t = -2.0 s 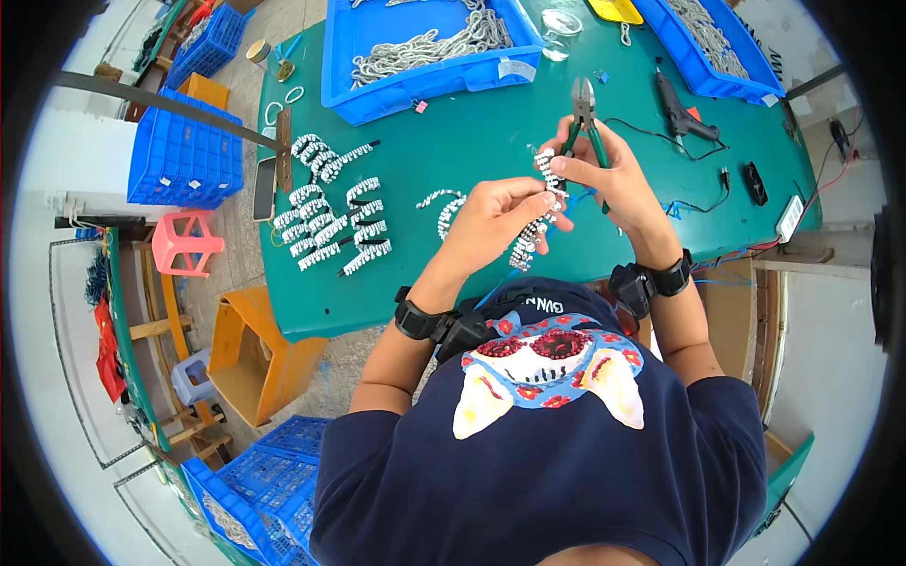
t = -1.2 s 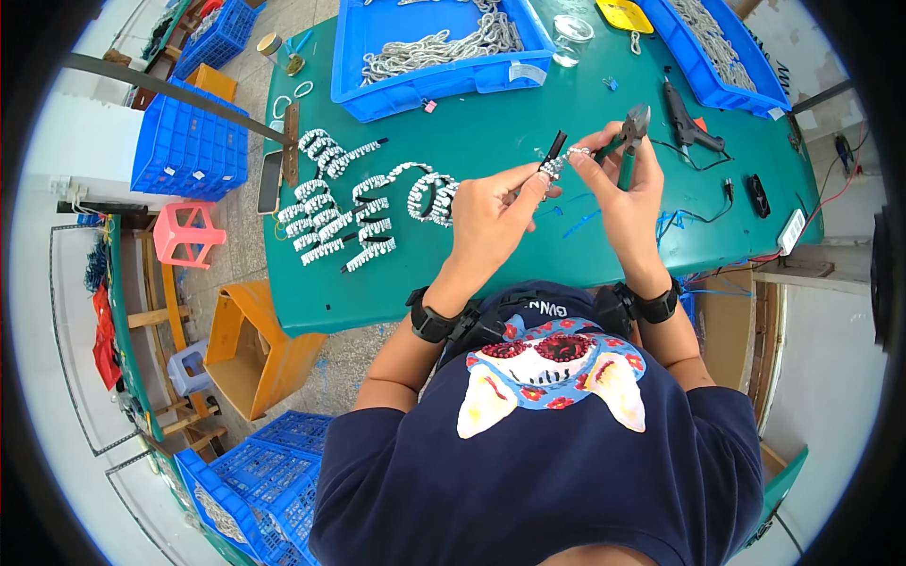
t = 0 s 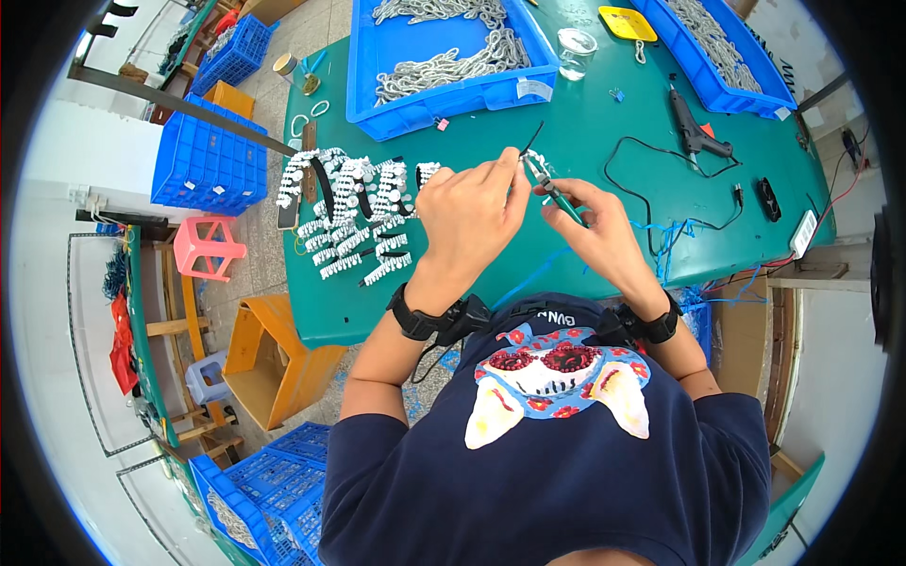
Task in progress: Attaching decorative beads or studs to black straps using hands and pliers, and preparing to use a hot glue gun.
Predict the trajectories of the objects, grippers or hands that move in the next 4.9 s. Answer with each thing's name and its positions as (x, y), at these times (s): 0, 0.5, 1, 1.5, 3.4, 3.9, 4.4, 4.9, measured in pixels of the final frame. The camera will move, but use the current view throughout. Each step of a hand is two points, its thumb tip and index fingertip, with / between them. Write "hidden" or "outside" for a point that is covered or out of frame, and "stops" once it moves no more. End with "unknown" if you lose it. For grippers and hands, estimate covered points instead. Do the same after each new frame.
coiled black strap with rhinestones: (382, 187) (388, 178) (390, 175) (393, 176) (411, 192) (400, 197) (409, 194) (427, 213)
left hand: (516, 167)/(512, 156) (515, 171)/(511, 157) (520, 169)/(517, 158) (520, 173)/(516, 162) (517, 175)/(516, 171) (520, 178)/(517, 168) (518, 185)/(514, 182) (521, 193)/(524, 190)
right hand: (549, 212)/(543, 189) (550, 209)/(550, 197) (553, 210)/(544, 194) (559, 212)/(555, 203) (552, 212)/(559, 197) (547, 211)/(553, 197) (545, 215)/(553, 215) (547, 212)/(552, 201)

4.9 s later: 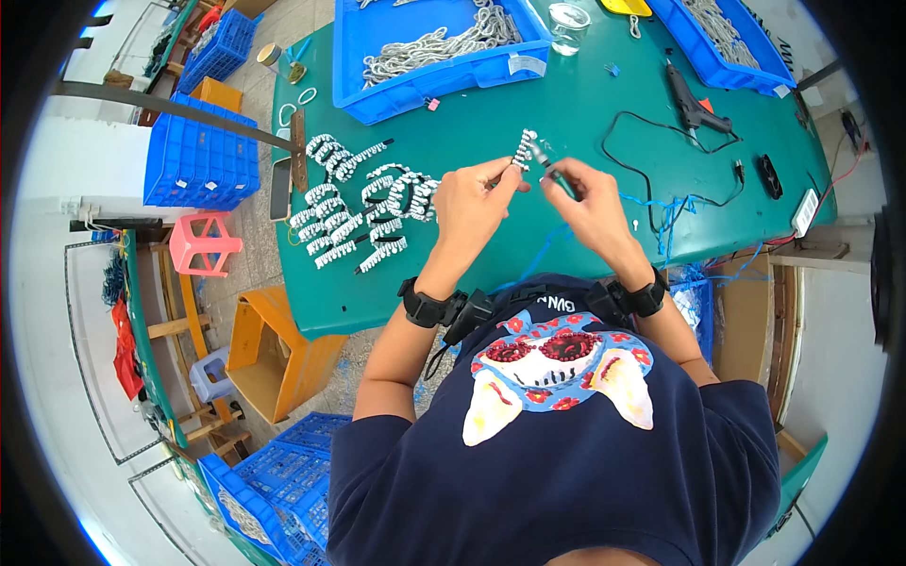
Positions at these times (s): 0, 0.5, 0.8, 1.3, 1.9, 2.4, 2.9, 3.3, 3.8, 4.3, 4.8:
coiled black strap with rhinestones: (419, 195) (426, 205) (446, 227) (502, 229) (448, 178) (465, 176) stops
green-handled cutting pliers: (556, 173) (569, 163) (615, 119) (621, 159) (634, 167) stops
black power plug with cord: (739, 171) (739, 171) (739, 171) (739, 171) (739, 171) (739, 171) (739, 171) (735, 168) (763, 92) hidden hidden
small rhinestone trim offcut: hidden (545, 161) (593, 135) (572, 182) stops
left hand: (517, 170)/(519, 168) (526, 187)/(530, 186) (519, 198)/(528, 201) (498, 198)/(511, 196) (496, 208)/(495, 189) (394, 239)/(394, 226) (439, 206)/(444, 195) (552, 176)/(554, 170) (717, 150)/(711, 126) (732, 180)/(729, 182) unknown
right hand: (545, 189)/(549, 178) (553, 164)/(556, 145) (603, 131)/(611, 119) (615, 169)/(625, 148) (539, 203)/(541, 195) (570, 210)/(576, 206) (633, 202)/(636, 200) (729, 178)/(748, 170) (741, 113)/(736, 93) unknown

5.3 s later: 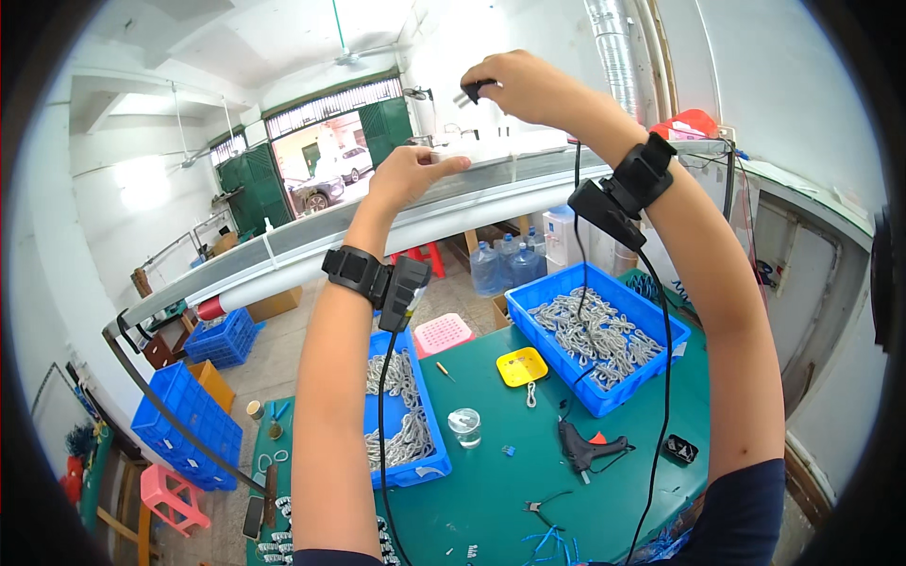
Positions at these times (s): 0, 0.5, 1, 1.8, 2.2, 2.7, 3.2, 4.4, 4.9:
black hot glue gun: (582, 447) (582, 447) (582, 447) (582, 447) (582, 447) (589, 438) (683, 458) (462, 538) (455, 541)
black power plug with cord: (474, 91) (462, 132) (458, 136) (455, 146) hidden hidden hidden hidden hidden
left hand: (470, 168)/(436, 183) (477, 177)/(436, 183) (477, 176)/(438, 181) (476, 174)/(441, 184) (439, 388)/(425, 342) outside outside outside outside
right hand: (484, 85)/(472, 77) (476, 128)/(465, 133) (471, 126)/(464, 136) (472, 152)/(463, 152) (610, 354)/(607, 332) (617, 443)/(599, 426) (663, 455)/(682, 451) (490, 545)/(480, 533) (487, 546)/(476, 537)

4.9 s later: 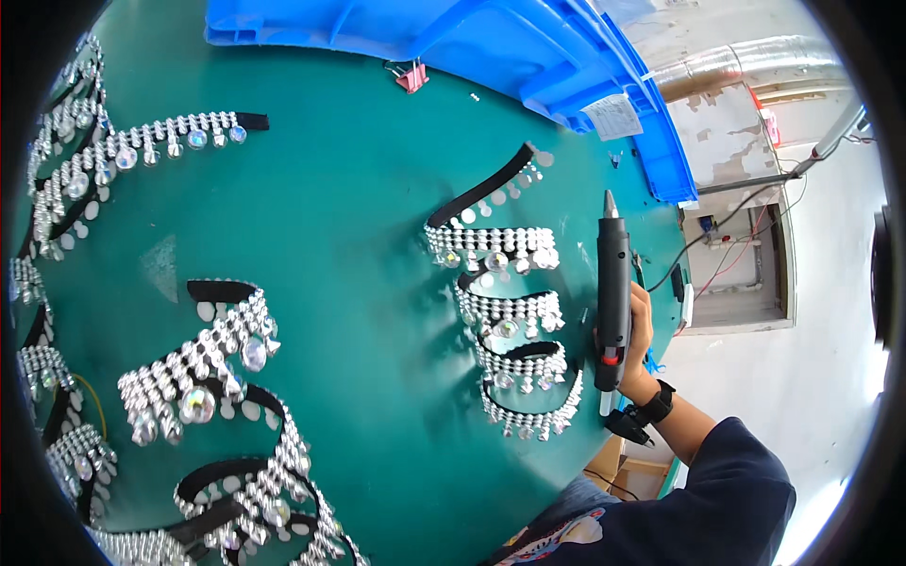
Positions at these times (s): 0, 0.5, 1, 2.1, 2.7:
black hot glue gun: (613, 294) (581, 293) (581, 274) (685, 245) (645, 251)
left hand: (499, 483)/(488, 473) (429, 462)/(414, 446) (391, 479)/(358, 456) (548, 310)/(464, 204) (484, 392)/(513, 270)
right hand: (599, 312)/(619, 291) (585, 315)/(602, 290) (580, 297)/(599, 269) (686, 312)/(680, 279) (660, 328)/(646, 290)

